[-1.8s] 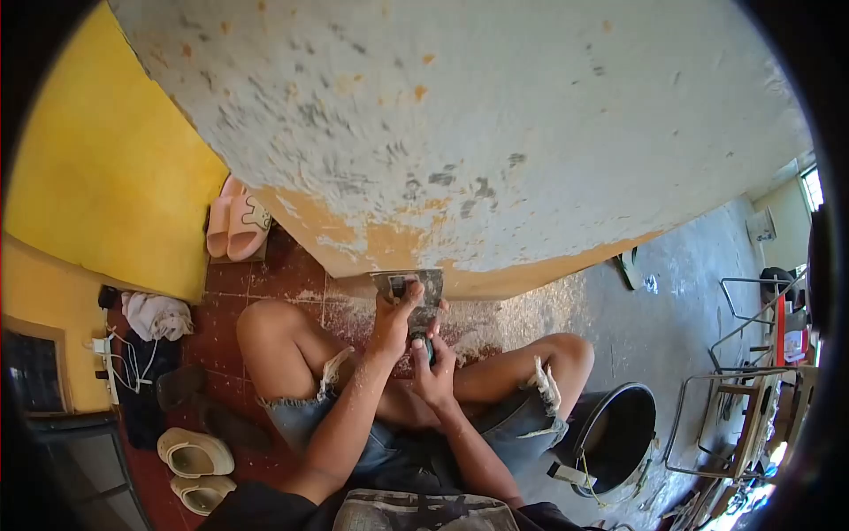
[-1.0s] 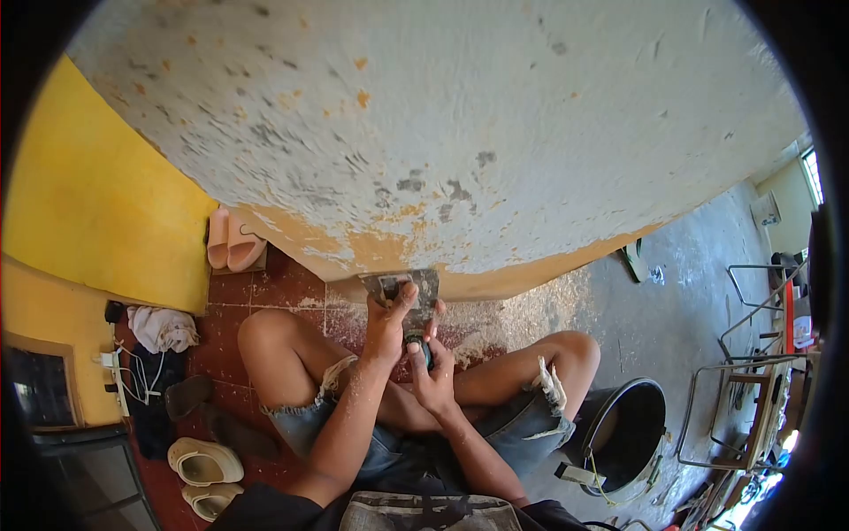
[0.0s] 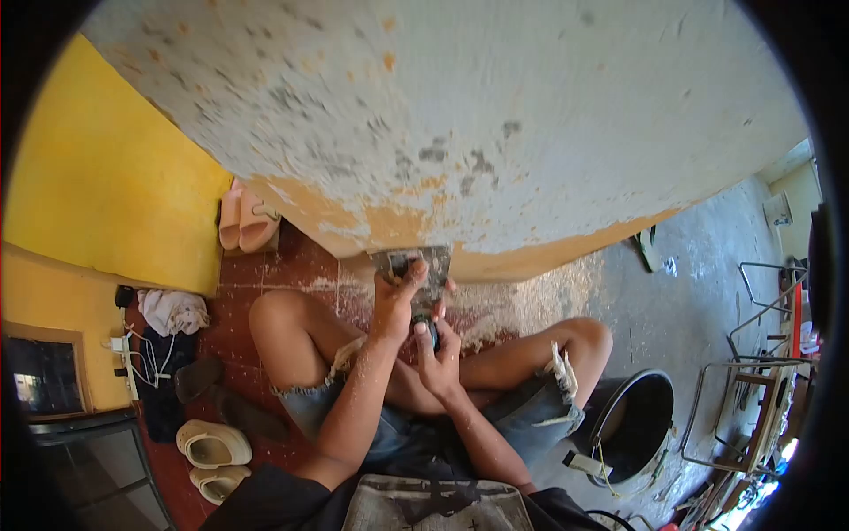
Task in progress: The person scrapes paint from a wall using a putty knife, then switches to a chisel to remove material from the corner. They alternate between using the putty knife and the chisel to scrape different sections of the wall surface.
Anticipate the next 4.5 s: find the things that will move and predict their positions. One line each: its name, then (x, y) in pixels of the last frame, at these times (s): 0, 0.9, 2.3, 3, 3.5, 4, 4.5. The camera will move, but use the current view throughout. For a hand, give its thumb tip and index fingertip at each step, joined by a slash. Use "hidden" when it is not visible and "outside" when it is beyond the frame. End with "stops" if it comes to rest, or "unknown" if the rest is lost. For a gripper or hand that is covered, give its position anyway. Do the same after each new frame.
metal putty knife with dark green handle: (423, 291) (430, 295) (436, 291) (434, 295) (432, 293) (409, 321) (432, 370)
left hand: (423, 260)/(428, 260) (434, 264)/(437, 266) (436, 261)/(442, 265) (436, 260)/(440, 262) (438, 263)/(443, 267) (396, 302)/(411, 291) (423, 345)/(452, 339)
right hand: (421, 321)/(421, 333) (423, 327)/(420, 336) (432, 325)/(428, 333) (433, 326)/(433, 339) (434, 326)/(432, 332) (424, 379)/(440, 329) (422, 423)/(417, 396)

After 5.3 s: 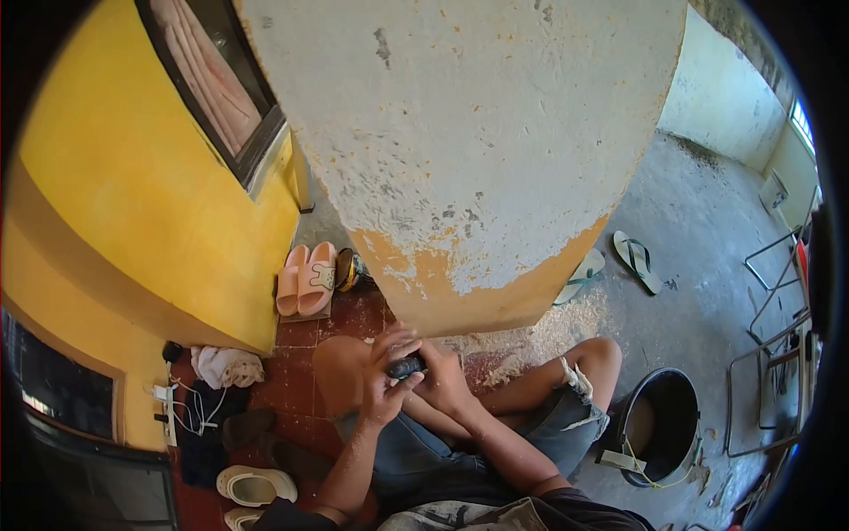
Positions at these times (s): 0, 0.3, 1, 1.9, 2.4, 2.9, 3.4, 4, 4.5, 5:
metal putty knife with dark green handle: (410, 362) (381, 350) (388, 278) (390, 278) (392, 280) (396, 282) (404, 282) (446, 357) (426, 357) (415, 326)
left hand: (426, 374)/(418, 345) (375, 360)/(373, 360) (343, 354)/(336, 363) (346, 336)/(344, 349) (362, 357)/(354, 360) (376, 362)/(364, 367) (390, 340)/(381, 348) (491, 411)/(470, 406) (391, 361)/(402, 353) (414, 310)/(416, 307)
right hand: (405, 375)/(407, 353) (382, 347)/(385, 336) (357, 315)/(360, 302) (364, 311)/(362, 300) (363, 309)/(362, 298) (363, 318)/(360, 307) (375, 313)/(374, 300) (463, 375)/(450, 386) (446, 372)/(437, 386) (423, 346)/(424, 347)

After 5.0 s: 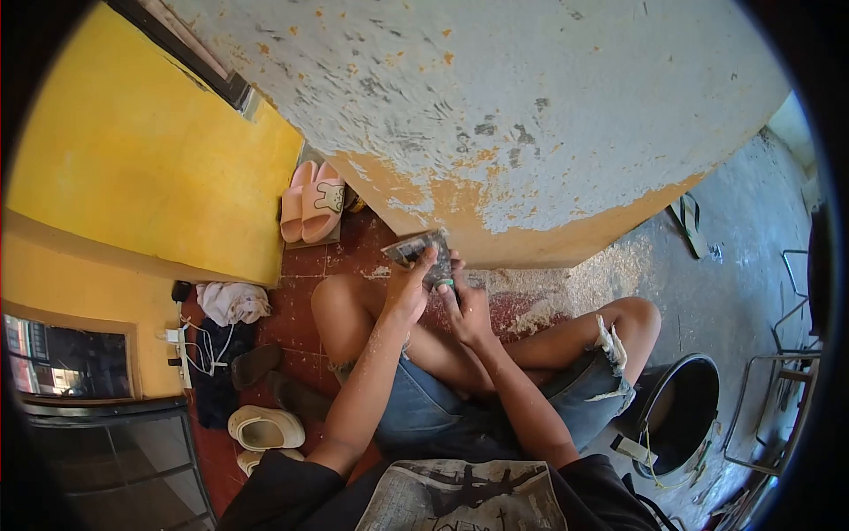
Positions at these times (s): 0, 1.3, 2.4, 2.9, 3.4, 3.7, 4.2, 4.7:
left hand: (432, 248)/(435, 241) (429, 254)/(436, 250) (430, 249)/(434, 246) (423, 245)/(435, 244) (426, 245)/(434, 244) (425, 247)/(432, 245) (424, 245)/(433, 243) (416, 237)/(427, 240)

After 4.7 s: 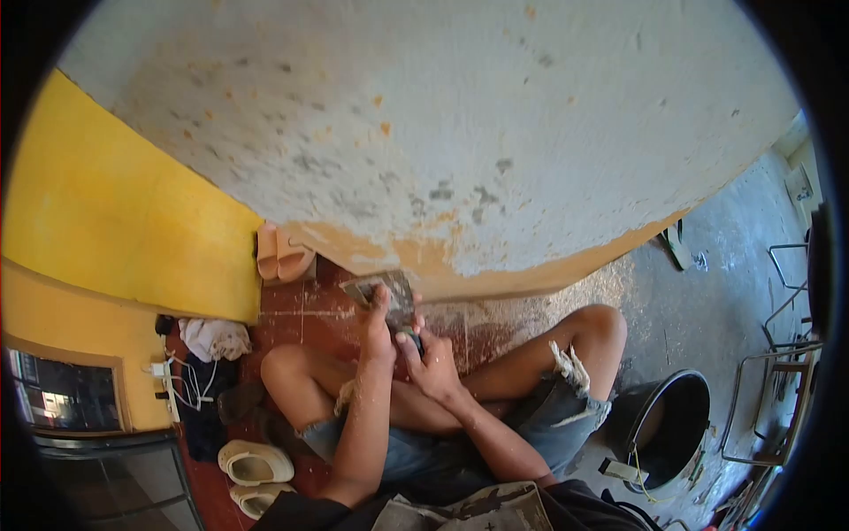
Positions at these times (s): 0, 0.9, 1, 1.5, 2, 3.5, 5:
metal putty knife with dark green handle: (397, 309) (428, 313) (430, 312) (435, 313) (438, 312) (451, 311) (455, 378)
left hand: (386, 284)/(398, 285) (420, 289)/(434, 292) (421, 285)/(436, 292) (429, 285)/(449, 293) (428, 284)/(449, 293) (451, 287)/(461, 296) (392, 331)/(402, 307)
right hand: (402, 333)/(406, 338) (424, 335)/(424, 342) (427, 335)/(429, 349) (438, 336)/(439, 344) (439, 333)/(441, 342) (445, 328)/(440, 344) (465, 426)/(465, 422)

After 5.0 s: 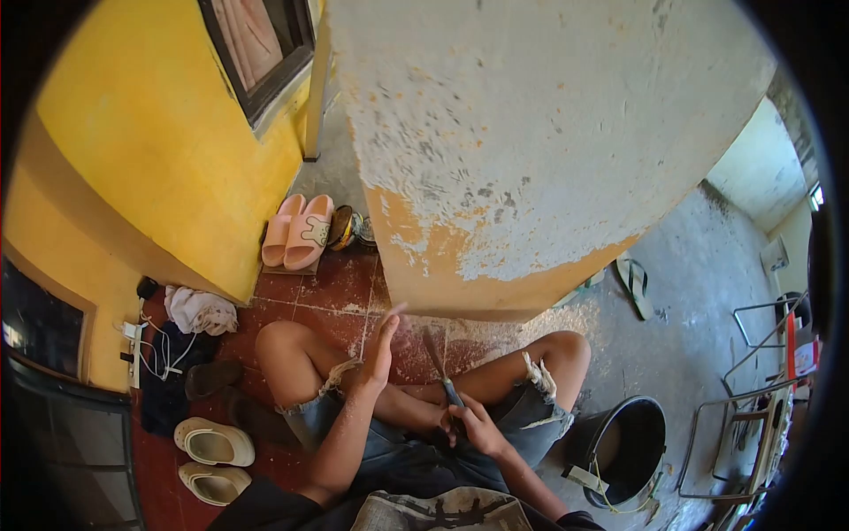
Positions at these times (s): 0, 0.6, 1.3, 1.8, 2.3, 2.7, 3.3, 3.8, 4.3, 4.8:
metal putty knife with dark green handle: (442, 369) (523, 341) (476, 365) (488, 364) (504, 352) (590, 322) (610, 274) (606, 275) (612, 276) (657, 272)
left hand: (396, 318)/(403, 303) (400, 217)/(348, 164) (366, 190)/(300, 153) (418, 369)/(397, 336) (511, 363)/(511, 349) (629, 374)/(585, 365) (640, 361)/(586, 362) (627, 332)/(576, 346) (641, 327)/(591, 343) (713, 293)/(658, 323)
right hand: (447, 412)/(445, 412) (532, 335)/(519, 336) (453, 405)/(450, 405) (471, 377)/(453, 390) (502, 363)/(473, 375) (546, 305)/(577, 281) (554, 274)/(567, 286) (555, 272)/(563, 283) (562, 267)/(570, 273) (612, 246)/(619, 257)

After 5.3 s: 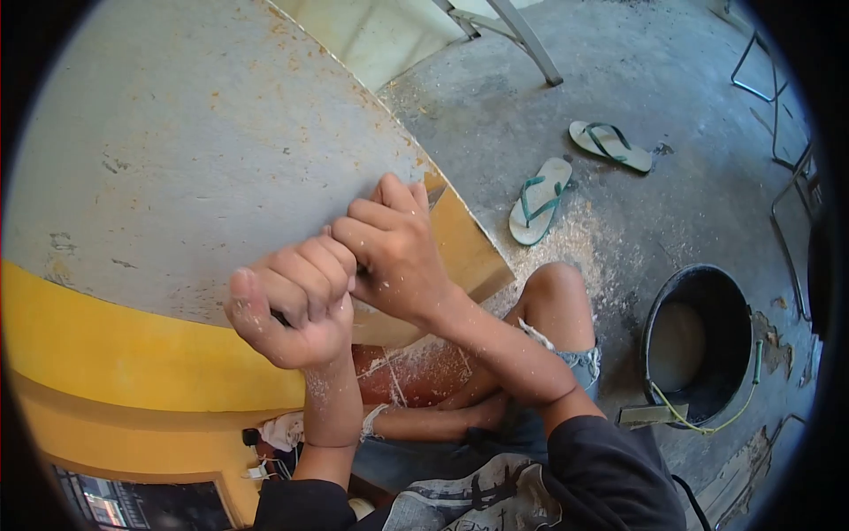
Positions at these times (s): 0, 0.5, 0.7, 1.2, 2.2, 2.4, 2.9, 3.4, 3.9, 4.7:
metal putty knife with dark green handle: (378, 236) (384, 354) (426, 385) (424, 338) (428, 321) (424, 316) (412, 336) (429, 323) (433, 319) (434, 318)
left hand: (229, 276)/(290, 319) (369, 390)/(378, 407) (458, 417)/(449, 423) (393, 343)/(408, 323) (405, 303)/(427, 301) (401, 301)/(425, 297) (389, 322)/(409, 318) (415, 308)/(428, 304) (414, 300)/(431, 303) (410, 297)/(436, 304)
right hand: (329, 257)/(344, 248) (409, 365)/(424, 350) (439, 376)/(427, 394) (434, 349)/(435, 344) (437, 339)/(442, 346) (433, 339)/(441, 343) (424, 357)/(428, 368) (440, 346)/(448, 351) (442, 339)/(449, 341) (442, 336)/(451, 339)

